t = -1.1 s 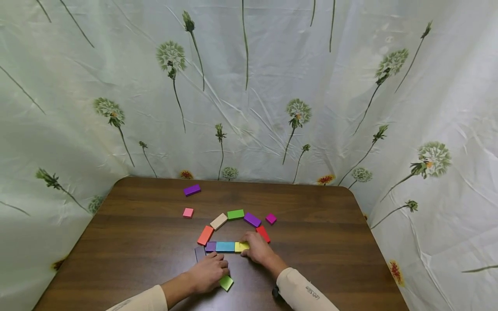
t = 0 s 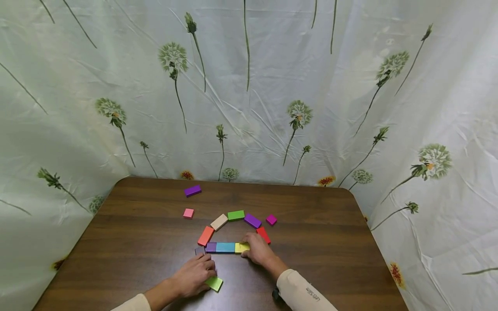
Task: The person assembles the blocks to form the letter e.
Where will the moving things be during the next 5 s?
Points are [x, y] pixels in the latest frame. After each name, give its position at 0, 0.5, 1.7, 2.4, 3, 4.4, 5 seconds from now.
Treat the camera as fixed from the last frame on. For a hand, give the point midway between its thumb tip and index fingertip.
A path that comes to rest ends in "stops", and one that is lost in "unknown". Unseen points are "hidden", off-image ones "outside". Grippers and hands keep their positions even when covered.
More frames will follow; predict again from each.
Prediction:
left hand: [211, 287] [209, 286] [207, 283] [208, 282] [209, 281] [189, 194] [195, 199]

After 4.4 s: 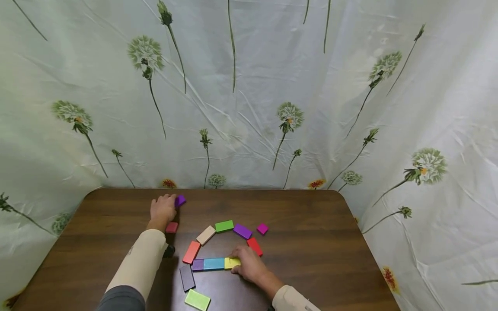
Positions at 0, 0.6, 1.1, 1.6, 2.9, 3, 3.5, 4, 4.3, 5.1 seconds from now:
purple rectangular block: [179, 201] [183, 207] [197, 247] [218, 287] [223, 307] stops
left hand: [172, 205] [179, 210] [194, 250] [217, 292] outside outside outside outside outside [200, 307]

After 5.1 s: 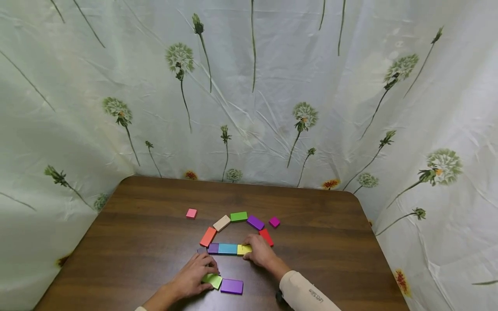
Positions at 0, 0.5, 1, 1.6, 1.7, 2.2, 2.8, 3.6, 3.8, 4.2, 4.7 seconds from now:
pink square block: [191, 213] [191, 213] [191, 213] [191, 213] [191, 213] [192, 214] [195, 215] [235, 235] [245, 247] [253, 264] [254, 283]
right hand: [240, 254] [240, 255] [239, 254] [210, 225] [203, 223] [188, 216] [192, 217] [230, 237] [242, 250] [250, 269] [250, 287]

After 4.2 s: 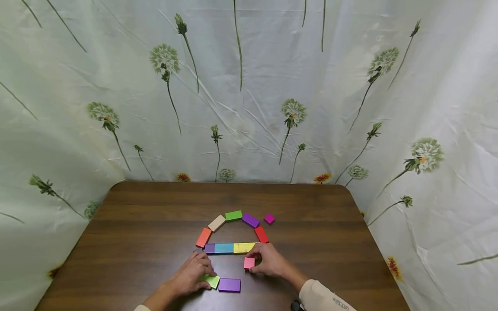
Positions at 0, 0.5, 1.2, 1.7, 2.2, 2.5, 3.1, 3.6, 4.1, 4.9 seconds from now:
pink square block: [249, 263] [250, 281] [247, 284] stops
magenta square block: [269, 219] [269, 219] [269, 219] [269, 219] [269, 219] [269, 219] [269, 218] [270, 217] [272, 222] [262, 261]
right hand: [245, 267] [247, 285] [243, 290] [241, 290] [241, 290] [247, 279] [267, 222] [265, 220] [268, 224] [257, 265]

